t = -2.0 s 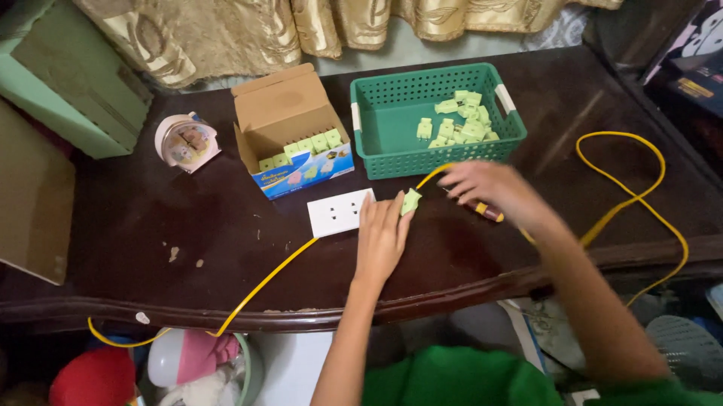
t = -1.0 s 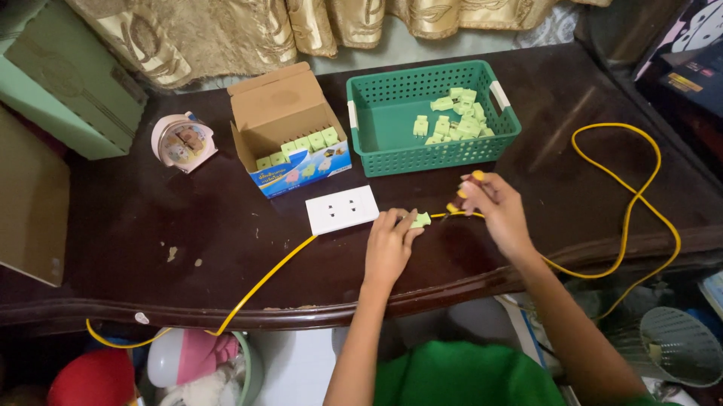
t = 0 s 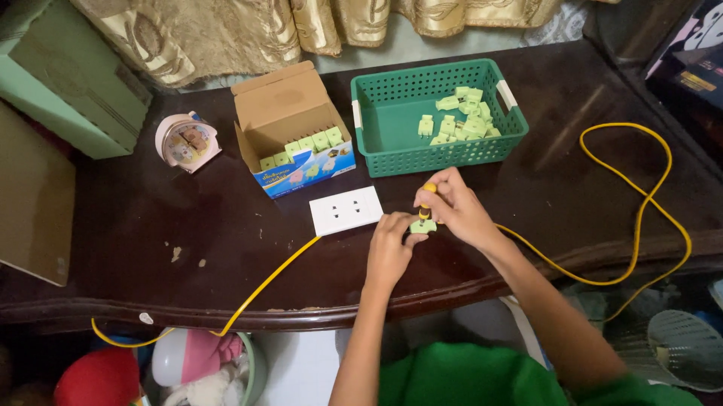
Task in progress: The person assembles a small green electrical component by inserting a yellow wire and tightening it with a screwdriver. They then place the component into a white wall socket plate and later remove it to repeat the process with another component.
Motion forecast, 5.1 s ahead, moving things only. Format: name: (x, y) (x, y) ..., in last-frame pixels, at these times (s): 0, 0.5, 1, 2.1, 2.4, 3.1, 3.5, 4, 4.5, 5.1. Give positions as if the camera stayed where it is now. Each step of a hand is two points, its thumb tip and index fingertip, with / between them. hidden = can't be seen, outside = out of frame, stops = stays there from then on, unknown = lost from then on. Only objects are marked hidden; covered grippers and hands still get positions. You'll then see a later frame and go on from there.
right hand: (423, 193)/(424, 185) (428, 192)/(411, 188) (431, 188)/(418, 190) (439, 182)/(432, 178) (431, 184)/(422, 183) (427, 193)/(425, 187) (432, 189)/(420, 191) (430, 195)/(418, 186) (434, 183)/(430, 182) (433, 183)/(432, 176)

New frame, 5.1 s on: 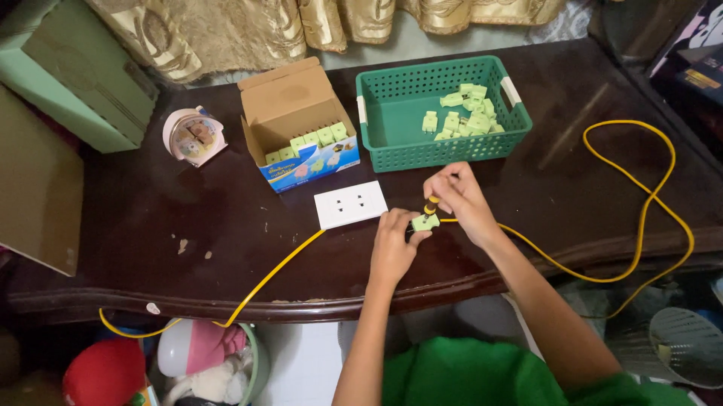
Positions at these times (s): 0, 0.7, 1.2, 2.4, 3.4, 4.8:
right hand: (437, 178)/(436, 171) (424, 193)/(432, 189) (432, 193)/(435, 186) (432, 195)/(420, 196) (430, 192)/(428, 185) (442, 185)/(434, 183)

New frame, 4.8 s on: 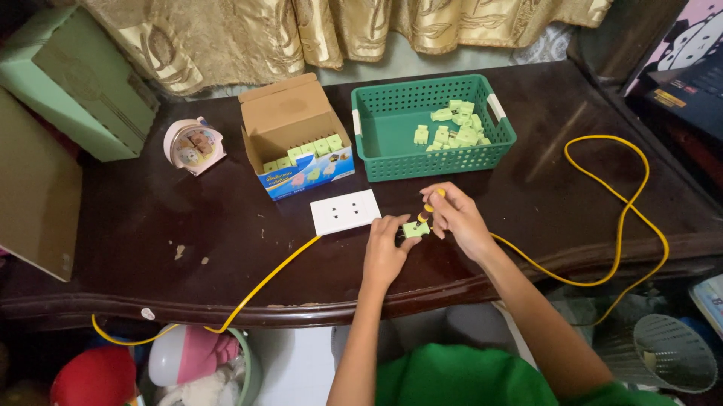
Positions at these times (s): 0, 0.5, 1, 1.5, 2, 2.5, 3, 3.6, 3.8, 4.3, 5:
green plug casing: (416, 229) (415, 229) (422, 244) (421, 243) (421, 244) (418, 245) stops
maroon and yellow screwdriver: (429, 208) (438, 202) (435, 208) (434, 206) (476, 193) stops
metal plug prong: hidden hidden hidden hidden hidden hidden (408, 248) (408, 233) (407, 233) (404, 234) (380, 229)
metal plug prong: hidden hidden hidden hidden hidden hidden (409, 242) (409, 229) (408, 229) (404, 230) (384, 226)
left hand: (420, 242)/(409, 218) (419, 241)/(407, 214) (428, 258)/(404, 211) (435, 252)/(411, 223) (428, 260)/(414, 234) (416, 242)/(414, 234) (433, 265)/(410, 221) (408, 238)/(408, 230) (404, 235)/(405, 231) (399, 233)/(400, 233) (378, 228)/(376, 233)
right hand: (433, 193)/(425, 192) (444, 183)/(434, 180) (442, 187)/(432, 189) (444, 189)/(437, 190) (480, 201)/(488, 192) (444, 249)/(449, 244) (440, 245)/(442, 240) (448, 231)/(448, 226) (446, 230)/(445, 226) (436, 231)/(434, 228) (464, 201)/(474, 194)

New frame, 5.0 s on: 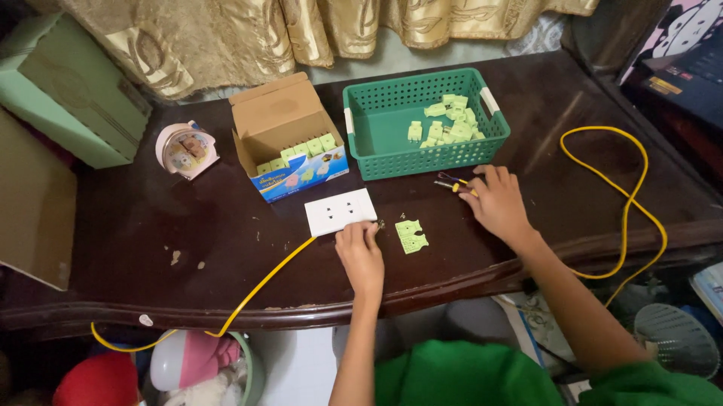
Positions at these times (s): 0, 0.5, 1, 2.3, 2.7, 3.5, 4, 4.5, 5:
maroon and yellow screwdriver: (471, 188) (418, 227) (418, 229) (424, 226) (422, 227) (423, 225) (426, 230) stops
metal plug prong: (377, 227) (383, 221) (385, 222) (396, 222) stops
left hand: (375, 226)/(373, 231) (381, 224)/(375, 219) (384, 226)/(381, 218) (396, 231)/(393, 222) (397, 232)/(395, 224) (396, 235)/(394, 225) (399, 237)/(396, 228) stops
right hand: (461, 196)/(471, 188) (415, 235)/(420, 221) (412, 237)/(417, 228) (417, 231)/(422, 223) (421, 226)/(416, 221) (416, 230)/(419, 220) (414, 234)/(415, 215) (416, 233)/(421, 225) (417, 230)/(418, 211)

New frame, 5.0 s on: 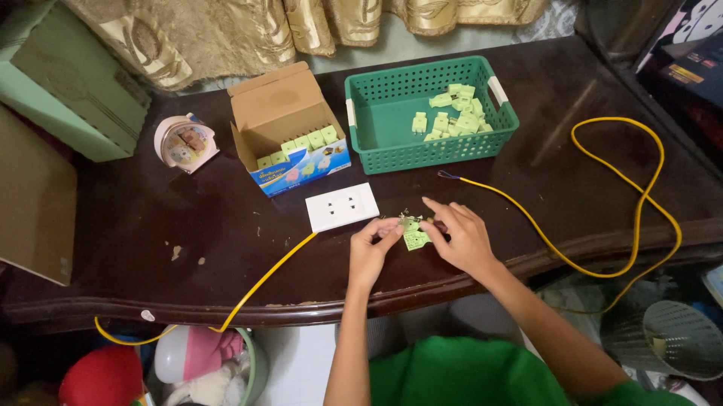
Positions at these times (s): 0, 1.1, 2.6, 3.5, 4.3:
metal plug prong: (402, 220) (402, 220) (402, 225) (404, 232) (408, 235)
left hand: (404, 231)/(401, 223) (402, 232)/(400, 223) (402, 235)/(401, 226) (399, 235)/(403, 229) (383, 231)/(376, 228)
right hand: (421, 223)/(422, 204) (417, 231)/(418, 207) (428, 222)/(426, 223) (434, 210)/(438, 213) (426, 218)/(442, 205)

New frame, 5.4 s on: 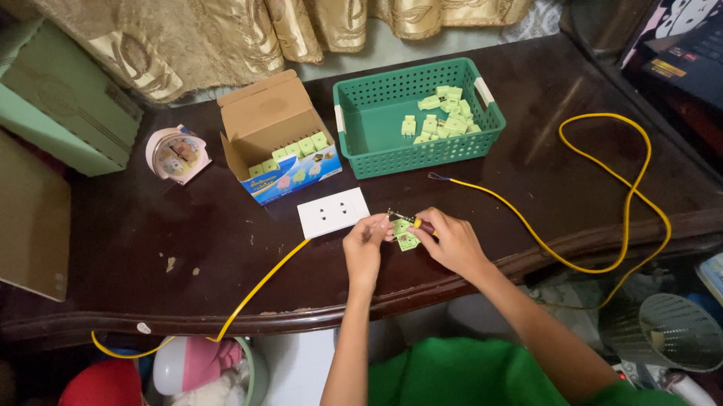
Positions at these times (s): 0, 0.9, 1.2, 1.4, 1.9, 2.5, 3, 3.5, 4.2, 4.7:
right hand: (413, 231)/(419, 219) (412, 228)/(412, 208) (413, 230)/(420, 218) (412, 224)/(415, 214) (411, 229)/(413, 208) (412, 223)/(416, 215) (411, 231)/(411, 207) (412, 227)/(417, 217) (413, 233)/(413, 210) (408, 228)/(412, 218)

